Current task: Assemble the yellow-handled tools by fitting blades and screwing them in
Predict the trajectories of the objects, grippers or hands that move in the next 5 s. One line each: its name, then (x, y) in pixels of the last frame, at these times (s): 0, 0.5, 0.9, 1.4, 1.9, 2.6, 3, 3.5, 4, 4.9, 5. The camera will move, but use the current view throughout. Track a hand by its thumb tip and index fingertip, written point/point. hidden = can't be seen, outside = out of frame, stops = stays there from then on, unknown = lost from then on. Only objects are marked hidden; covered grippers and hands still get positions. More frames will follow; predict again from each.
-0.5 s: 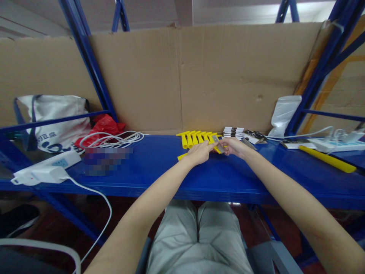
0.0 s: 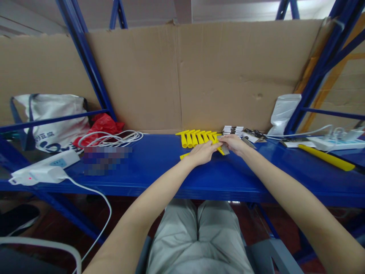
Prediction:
metal scraper blade: (224, 149) (219, 144) (217, 143) (218, 143) (218, 143) (218, 143) (218, 144) (218, 143) (213, 142) hidden hidden
yellow plastic clamp plate: hidden (236, 144) (236, 142) (235, 142) (236, 143) (235, 141) (239, 134) (231, 136) (221, 143) (216, 146) (216, 146)
left hand: (214, 150)/(223, 143) (212, 148)/(217, 142) (210, 148)/(215, 141) (211, 147)/(215, 141) (211, 147)/(215, 141) (211, 147)/(216, 141) (211, 148)/(216, 141) (211, 148)/(216, 141) (211, 149)/(211, 141) stops
right hand: (216, 139)/(221, 141) (235, 138)/(233, 141) (236, 144)/(239, 142) (238, 144)/(237, 143) (238, 144)/(237, 143) (236, 144)/(236, 143) (243, 131)/(242, 132) (231, 134)/(231, 133) (216, 139)/(221, 142) (214, 141)/(218, 145) (214, 140)/(218, 144)

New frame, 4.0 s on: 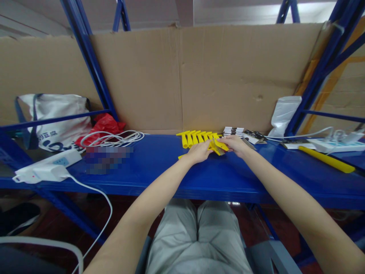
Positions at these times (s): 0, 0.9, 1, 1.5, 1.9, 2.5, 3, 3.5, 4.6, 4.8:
yellow plastic clamp plate: (221, 144) (217, 146) (216, 146) (218, 146) (217, 146) (215, 146) (215, 145) (216, 146) (221, 152) (221, 152)
left hand: (212, 150)/(211, 142) (211, 151)/(210, 144) (211, 151)/(211, 144) (212, 150)/(214, 148) (211, 150)/(212, 150) (210, 149)/(214, 145) (210, 149)/(214, 145) (211, 149)/(214, 145) (215, 153)/(219, 150) (215, 152)/(218, 149)
right hand: (216, 139)/(221, 143) (215, 141)/(219, 145) (215, 141)/(219, 145) (216, 140)/(220, 140) (242, 141)/(237, 140) (244, 145)/(242, 143) (243, 146)/(242, 145) unknown

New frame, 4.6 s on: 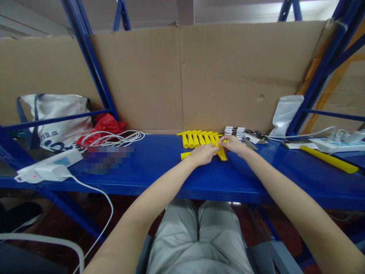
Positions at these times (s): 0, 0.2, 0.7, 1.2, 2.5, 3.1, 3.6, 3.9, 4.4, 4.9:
yellow T-shaped scraper handle: (186, 155) (186, 155) (184, 156) (183, 156) (196, 155) (196, 156) (196, 155) (196, 156) stops
metal scraper blade: hidden hidden hidden hidden (200, 129) (204, 131) (205, 131) (205, 131) (206, 131) (209, 132)
yellow plastic clamp plate: (222, 152) (222, 152) (218, 145) (217, 143) (203, 134) (206, 136) (206, 136) (206, 136) (207, 136) (210, 137)
left hand: (216, 153)/(220, 150) (216, 152)/(219, 149) (212, 148)/(215, 142) (209, 148)/(213, 138) (205, 142)/(203, 140) (207, 144)/(205, 142) (207, 144)/(206, 142) (208, 144)/(206, 142) (209, 145)/(208, 143) (211, 146)/(210, 144)
right hand: (218, 143)/(219, 144) (219, 141)/(219, 137) (215, 144)/(219, 147) (214, 144)/(219, 146) (246, 144)/(244, 145) (246, 144)/(244, 143) unknown

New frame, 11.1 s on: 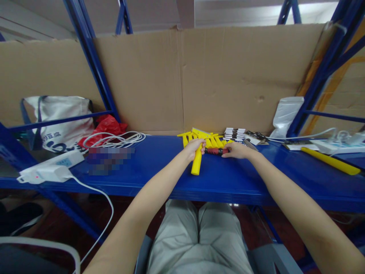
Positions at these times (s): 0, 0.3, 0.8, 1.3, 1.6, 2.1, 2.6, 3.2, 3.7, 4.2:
red and black screwdriver: (217, 151) (219, 143) (241, 131) (239, 128) (239, 128) (239, 128) (233, 129) (230, 128) (232, 130) (232, 130)
right hand: (221, 156)/(226, 154) (225, 143)/(228, 142) (254, 115)/(257, 123) (253, 117)/(255, 124) (252, 117)/(255, 124) (252, 117)/(252, 122) (243, 119)/(247, 122) (243, 119)/(243, 122) (244, 119)/(245, 124) (244, 121)/(249, 125)

